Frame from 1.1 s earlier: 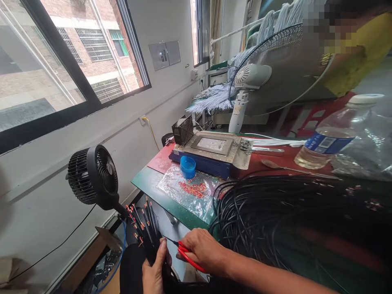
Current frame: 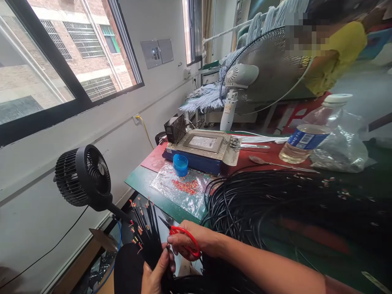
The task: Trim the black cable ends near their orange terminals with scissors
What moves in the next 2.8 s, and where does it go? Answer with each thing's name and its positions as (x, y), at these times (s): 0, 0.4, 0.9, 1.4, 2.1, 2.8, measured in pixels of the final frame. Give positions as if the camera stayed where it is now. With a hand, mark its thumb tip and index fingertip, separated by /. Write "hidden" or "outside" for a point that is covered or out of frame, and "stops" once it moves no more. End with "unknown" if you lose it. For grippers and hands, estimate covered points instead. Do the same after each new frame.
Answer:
left hand: (166, 248)/(168, 247) (168, 250)/(171, 251) (164, 247)/(162, 243) (165, 249)/(161, 242) (167, 252)/(162, 243) (170, 254)/(172, 256)
right hand: (168, 240)/(180, 254) (169, 238)/(181, 257) (168, 245)/(181, 253) (168, 243)/(178, 254) (170, 248)/(178, 258) (172, 245)/(184, 251)

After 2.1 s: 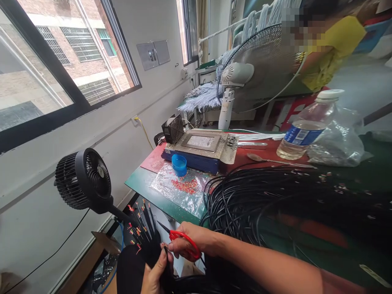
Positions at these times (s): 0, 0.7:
left hand: (167, 252)/(162, 244) (170, 254)/(172, 257)
right hand: (170, 248)/(177, 258) (171, 245)/(183, 251)

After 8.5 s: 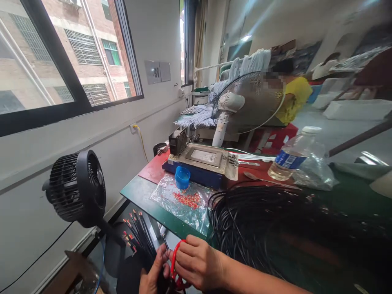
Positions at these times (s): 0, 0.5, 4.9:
red-handled scissors: (173, 271) (174, 258) (189, 256)
bundle of black cables with orange terminals: (145, 245) (136, 260) (153, 268)
left hand: (156, 251)/(161, 250) (159, 258)/(158, 255) (177, 271)/(173, 265)
right hand: (175, 266)/(179, 266) (169, 270)/(176, 258) (180, 262)/(186, 275)

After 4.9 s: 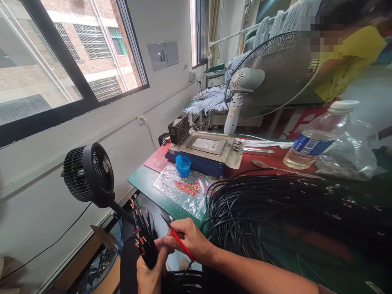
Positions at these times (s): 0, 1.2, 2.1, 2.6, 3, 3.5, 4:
red-handled scissors: (175, 234) (173, 246) (173, 227) (172, 232) stops
bundle of black cables with orange terminals: (146, 240) (137, 242) (147, 239) (145, 239) (145, 239) (146, 239) (142, 240)
left hand: (165, 245)/(164, 240) (155, 242)/(154, 239) (166, 246)/(167, 247) (163, 245)/(169, 247) (165, 247)/(167, 246) (165, 248)/(168, 247) (162, 245)/(167, 246)
right hand: (164, 237)/(171, 248) (166, 253)/(183, 258) (166, 237)/(175, 245) (166, 240)/(175, 255) (165, 236)/(176, 251) (165, 238)/(178, 254) (166, 239)/(173, 251)

